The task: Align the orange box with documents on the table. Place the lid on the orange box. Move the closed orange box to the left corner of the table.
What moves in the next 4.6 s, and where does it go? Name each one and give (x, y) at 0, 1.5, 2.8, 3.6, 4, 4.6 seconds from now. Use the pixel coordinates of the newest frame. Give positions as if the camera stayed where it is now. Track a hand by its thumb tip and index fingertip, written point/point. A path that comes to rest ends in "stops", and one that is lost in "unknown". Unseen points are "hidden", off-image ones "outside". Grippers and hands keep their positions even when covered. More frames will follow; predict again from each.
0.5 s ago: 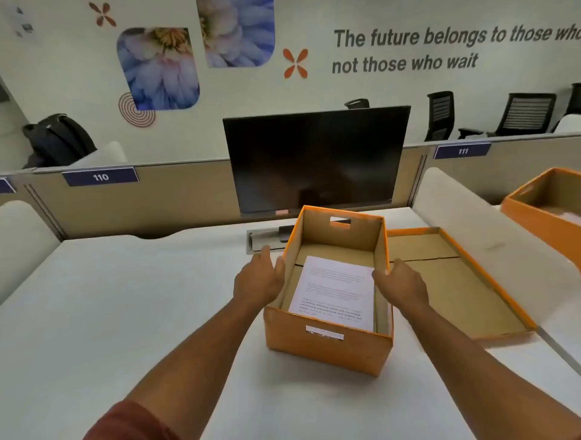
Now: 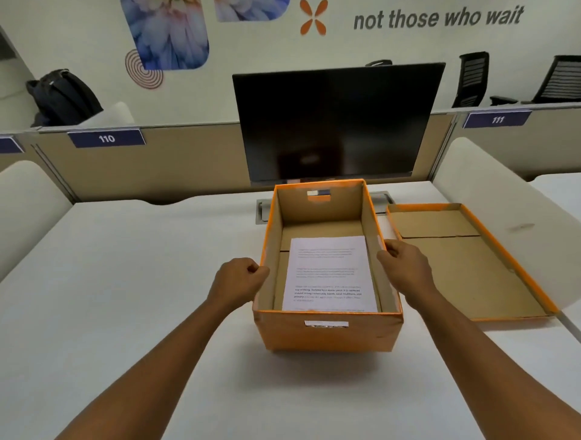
orange cardboard box with documents: (327, 270) (306, 395) stops
glossy orange box lid: (463, 261) (414, 233) (276, 268) (295, 301) (297, 293) (298, 283)
left hand: (262, 268)/(256, 285) (205, 265)/(218, 270) (200, 264)/(218, 281) (229, 291)/(234, 311) (232, 281)/(234, 298) (255, 240)/(238, 218)
right hand: (380, 250)/(370, 252) (434, 258)/(435, 251) (400, 282)/(380, 283) (376, 314)/(370, 312) (353, 270)/(362, 258) (319, 231)/(323, 215)

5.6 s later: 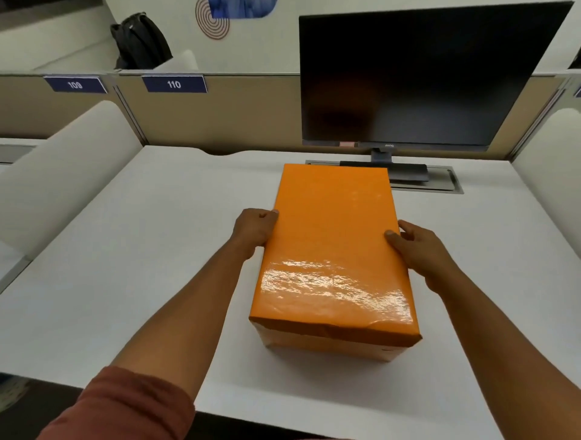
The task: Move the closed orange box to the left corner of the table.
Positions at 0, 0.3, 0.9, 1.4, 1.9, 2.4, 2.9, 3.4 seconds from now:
orange cardboard box with documents: (331, 343) (332, 343) (332, 343) (269, 308) (131, 268) (45, 238) (54, 234) (55, 230)
glossy orange box lid: (336, 247) (336, 247) (331, 243) (274, 208) (159, 190) (87, 172) (84, 173) (75, 170)
left hand: (275, 206)/(279, 218) (276, 208)/(280, 217) (272, 246)/(269, 261) (201, 232)/(210, 237) (81, 209)/(101, 211) (10, 191)/(28, 193) (33, 199)/(37, 192) (53, 198)/(60, 188)
right hand: (387, 229)/(390, 222) (394, 230)/(394, 226) (393, 260)/(386, 254) (329, 219)/(331, 215) (210, 199)/(220, 199) (137, 180)/(146, 183) (126, 179)/(150, 176) (115, 180)/(136, 175)

